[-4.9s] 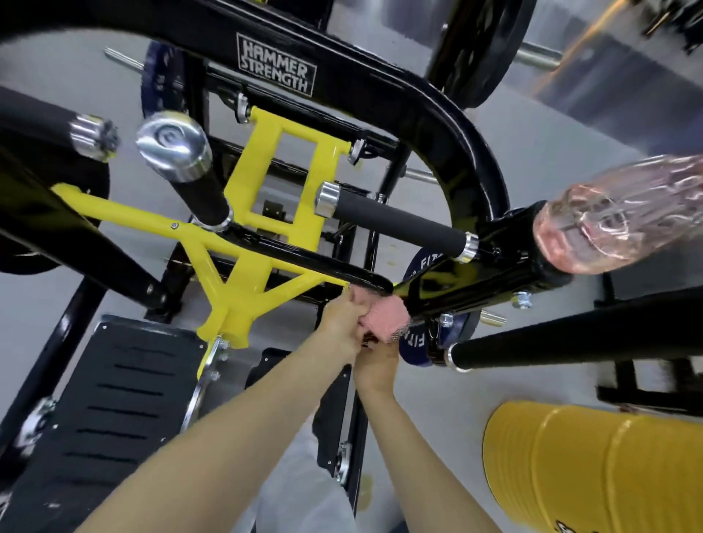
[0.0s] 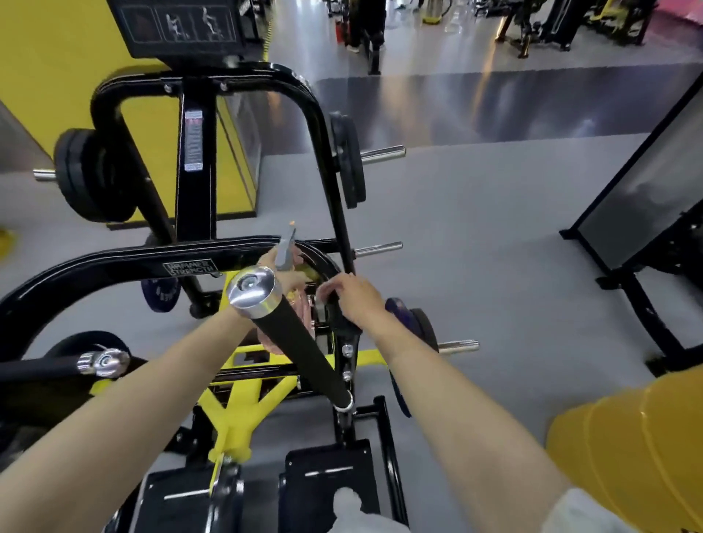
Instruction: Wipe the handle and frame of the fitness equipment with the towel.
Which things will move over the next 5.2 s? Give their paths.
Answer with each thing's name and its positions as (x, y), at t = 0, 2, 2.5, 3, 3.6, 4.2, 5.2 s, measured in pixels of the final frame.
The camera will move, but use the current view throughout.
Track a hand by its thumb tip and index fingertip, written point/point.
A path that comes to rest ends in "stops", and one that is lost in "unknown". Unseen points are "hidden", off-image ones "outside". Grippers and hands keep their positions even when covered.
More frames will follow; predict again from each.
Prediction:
pink towel: hidden hidden (315, 327) (337, 343) (359, 360) (337, 350) (314, 433)
clear pink spray bottle: (288, 313) hidden (246, 351) (264, 375) (286, 399) (291, 391) (206, 464)

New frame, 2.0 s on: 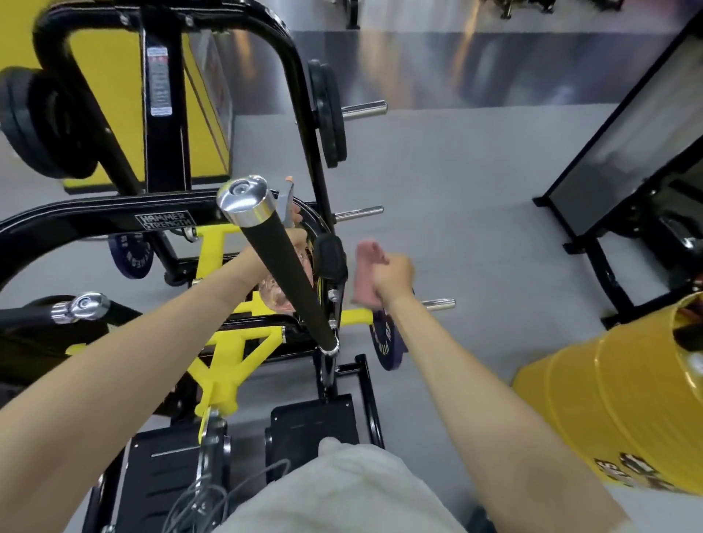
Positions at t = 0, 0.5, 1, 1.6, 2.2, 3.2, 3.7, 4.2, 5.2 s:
pink towel: hidden (301, 268) (322, 286) (344, 304) (323, 293) (301, 372) (208, 386) (128, 407) outside
clear pink spray bottle: hidden (232, 290) (251, 313) (274, 336) (279, 328) (197, 399) (91, 471) (18, 502) outside

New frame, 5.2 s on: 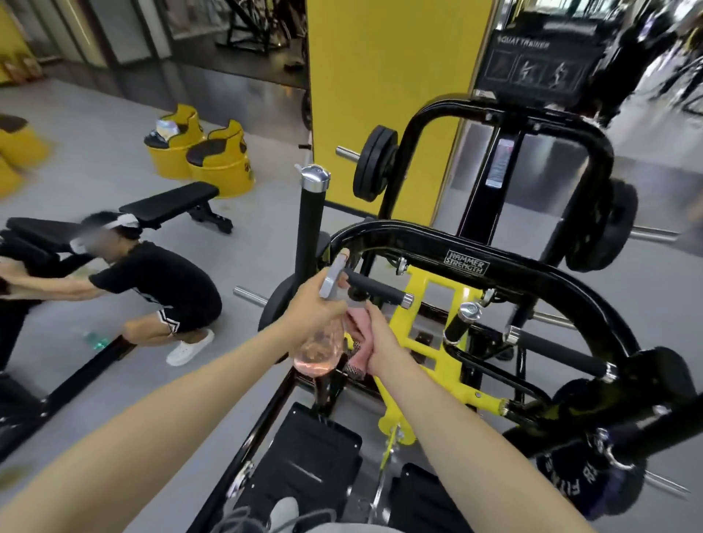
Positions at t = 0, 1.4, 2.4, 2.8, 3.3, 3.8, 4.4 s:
pink towel: (359, 341) (320, 369) (305, 367) (314, 346) (327, 341) (323, 336) (306, 347)
clear pink spray bottle: (320, 341) (271, 349) (247, 375) (288, 255) (330, 238) stops
left hand: (346, 304)/(349, 280) (287, 316)/(292, 305) (258, 340)/(268, 329) (286, 215)/(288, 200) (330, 200)/(328, 182) (334, 207)/(322, 177) (275, 306)/(273, 322)
right hand: (363, 301)/(346, 319) (310, 344)/(310, 353) (310, 336)/(303, 349) (331, 324)/(323, 332) (336, 314)/(325, 327) (334, 308)/(326, 319) (320, 332)/(315, 332)

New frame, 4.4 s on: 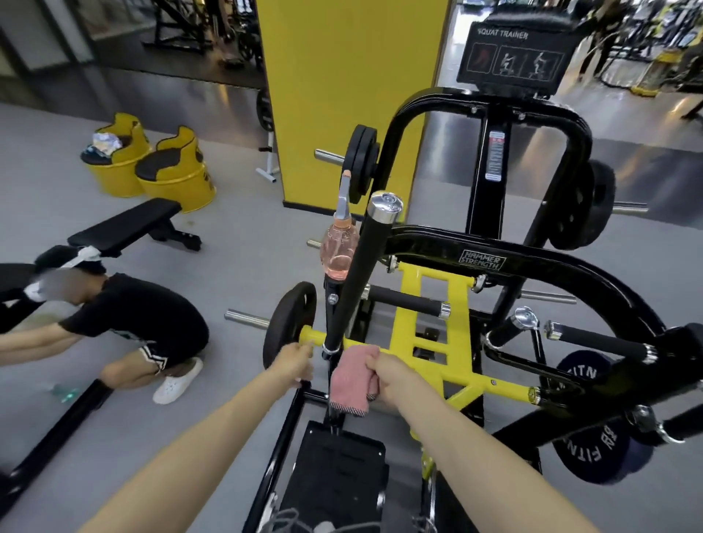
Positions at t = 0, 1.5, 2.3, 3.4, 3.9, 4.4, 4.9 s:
pink towel: (353, 379) (411, 227) (375, 208) (386, 281) (395, 247) (377, 212) (338, 311)
left hand: (312, 340)/(313, 359) (410, 231)/(406, 226) (390, 186)/(412, 192) (373, 273)/(407, 269) (393, 258)/(393, 239) (366, 228)/(383, 187) (330, 313)/(349, 310)
right hand: (366, 361)/(358, 361) (387, 247)/(384, 242) (395, 244)/(384, 224) (405, 195)/(384, 221) (419, 206)/(397, 218) (386, 185)/(370, 197) (386, 195)/(386, 220)

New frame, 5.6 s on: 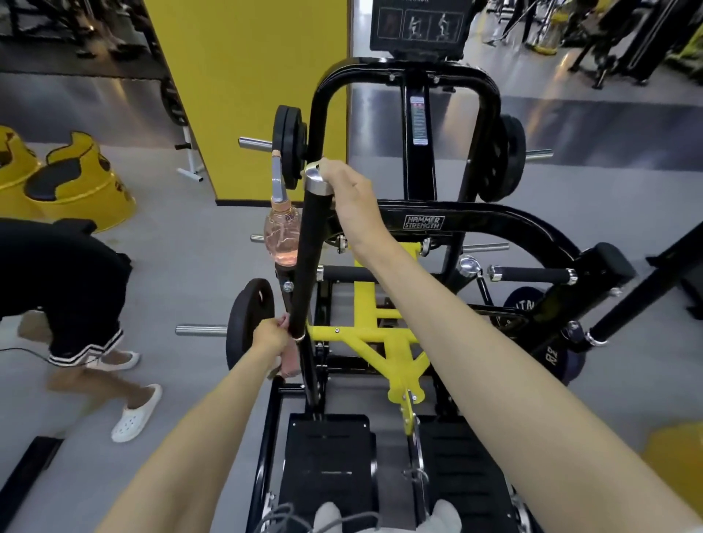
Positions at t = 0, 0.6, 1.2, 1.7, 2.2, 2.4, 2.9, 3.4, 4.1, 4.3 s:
pink towel: (288, 352) (291, 281) (294, 156) (307, 221) (301, 292) (298, 308) (285, 333) (312, 339) (321, 260) (321, 237)
left hand: (286, 315)/(287, 324) (285, 260)/(292, 257) (280, 174)/(285, 140) (314, 243)/(320, 228) (303, 305)/(315, 292) (290, 326)/(310, 308) (282, 378)/(302, 344) (288, 340)/(295, 333) (298, 274)/(300, 253) (303, 242)/(302, 222)
right hand: (320, 165)/(311, 180) (313, 162)/(305, 162) (306, 163)/(299, 175) (316, 168)/(314, 176) (311, 167)/(308, 175) (312, 169)/(309, 179) (312, 167)/(308, 176) (308, 166)/(307, 177) (318, 169)/(319, 177) (317, 168)/(320, 176)

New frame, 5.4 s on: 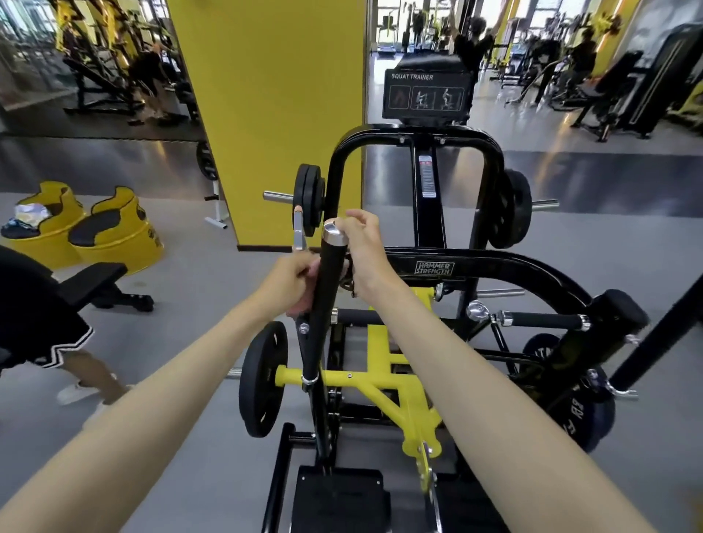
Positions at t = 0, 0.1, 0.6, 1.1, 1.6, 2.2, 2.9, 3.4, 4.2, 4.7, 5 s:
pink towel: (306, 288) (300, 319) (304, 352) (292, 377) (298, 327) (307, 229) (360, 240) (343, 299) (338, 363) (316, 379) (331, 346)
left hand: (301, 279)/(317, 287) (299, 302)/(311, 310) (310, 346)/(315, 352) (309, 358)/(320, 369) (304, 310)/(326, 318) (304, 207)/(322, 201) (342, 202)/(347, 214) (340, 216)/(344, 198) (338, 211)/(351, 206) (343, 210)/(353, 205) unknown
right hand: (330, 221)/(341, 214) (332, 222)/(333, 220) (331, 225)/(327, 234) (333, 224)/(329, 235) (331, 223)/(326, 236) (355, 203)/(346, 218) (363, 217)/(360, 215) (347, 288)/(347, 293) (344, 354)/(334, 364) (314, 353)/(312, 351) (334, 327)/(332, 322)

